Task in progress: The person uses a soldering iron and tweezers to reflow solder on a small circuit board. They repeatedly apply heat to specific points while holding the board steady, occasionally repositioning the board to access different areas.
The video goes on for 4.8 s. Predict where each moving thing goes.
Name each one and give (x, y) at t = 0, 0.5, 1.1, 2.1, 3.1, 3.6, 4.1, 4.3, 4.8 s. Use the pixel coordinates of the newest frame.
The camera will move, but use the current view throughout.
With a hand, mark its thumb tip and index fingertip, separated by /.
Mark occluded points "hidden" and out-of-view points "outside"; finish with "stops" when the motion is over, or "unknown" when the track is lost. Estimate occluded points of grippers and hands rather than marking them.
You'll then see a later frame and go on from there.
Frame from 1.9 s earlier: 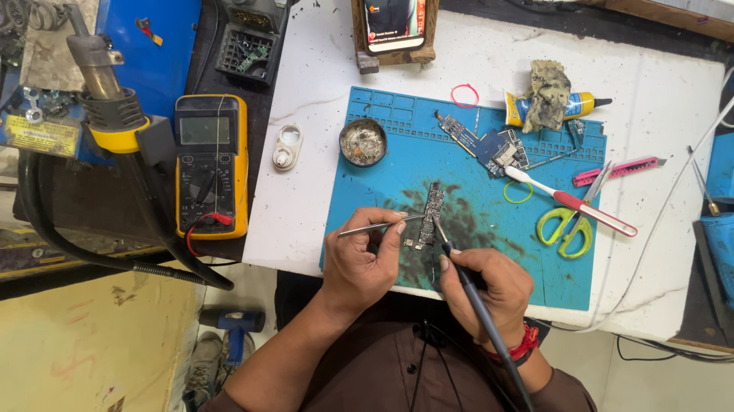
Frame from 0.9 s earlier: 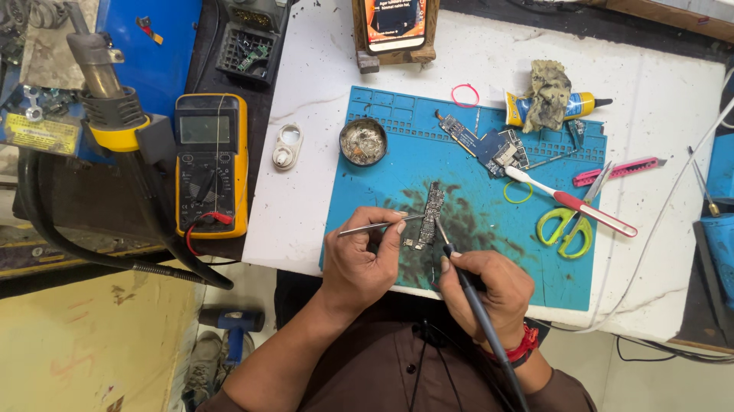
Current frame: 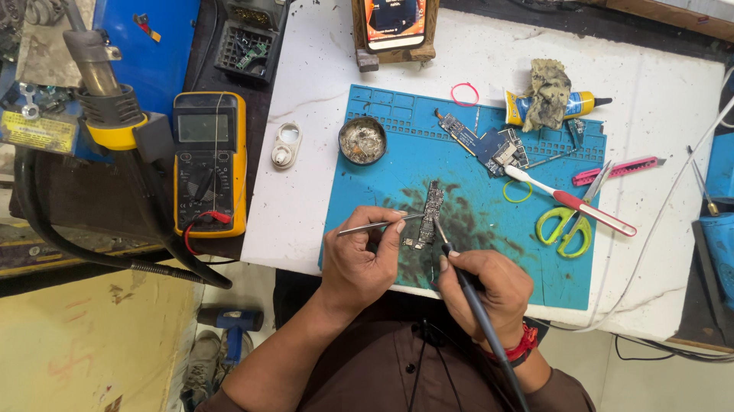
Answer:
soldering iron: (470, 296) (473, 297) (472, 296) (471, 296) (474, 297) (480, 294) (480, 293) (497, 291) (464, 278)
right hand: (445, 262)/(456, 259) (448, 262)/(458, 259) (446, 261)/(458, 258) (441, 262)/(454, 256) (450, 262)/(460, 259) (455, 255)/(467, 251) (457, 257)/(468, 254) (468, 249)/(481, 244) (425, 251)/(458, 220)

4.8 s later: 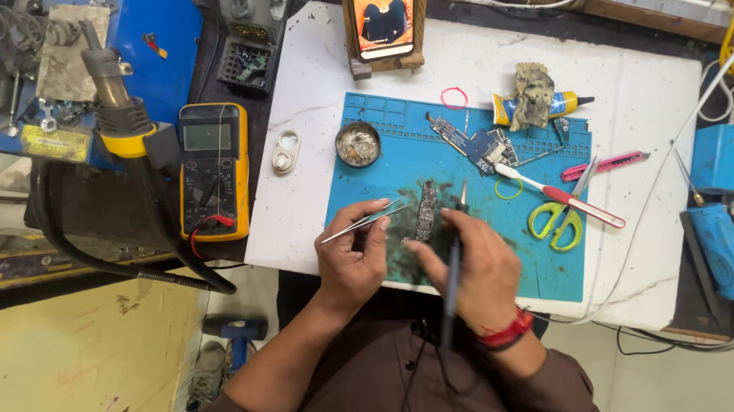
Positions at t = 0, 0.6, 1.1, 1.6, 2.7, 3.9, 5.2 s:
soldering iron: (454, 269) (487, 271) (478, 273) (479, 274) (477, 275) (478, 277) (455, 279)
metal tweezers: (365, 221) (369, 223) (370, 222) (369, 223) (370, 225) (371, 224) (374, 208)
left hand: (385, 219)/(380, 204) (391, 220)/(389, 209) (391, 218)/(389, 209) (391, 219)/(388, 210) (391, 221)/(389, 213) (390, 221)/(388, 212) (393, 205)/(390, 198)
right hand: (416, 245)/(447, 214) (456, 241)/(469, 222) (443, 246)/(452, 236) (444, 246)/(453, 238) (441, 247)/(449, 237) (443, 247)/(451, 239) (431, 249)/(427, 229)

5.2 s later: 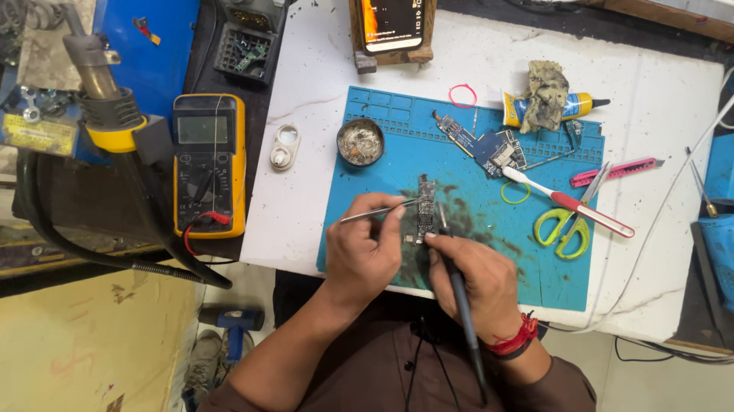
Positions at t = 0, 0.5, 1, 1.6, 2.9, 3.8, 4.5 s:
soldering iron: (459, 288) (451, 252) (458, 248) (494, 280) stops
metal tweezers: (377, 212) (347, 211) (353, 211) (375, 218) stops
left hand: (398, 209)/(395, 202) (366, 209)/(357, 198) (378, 212)/(371, 202) (398, 215)/(395, 210) stops
right hand: (435, 256)/(432, 236) (454, 229)/(429, 190) (436, 222)/(455, 194) (459, 250)/(470, 243) stops

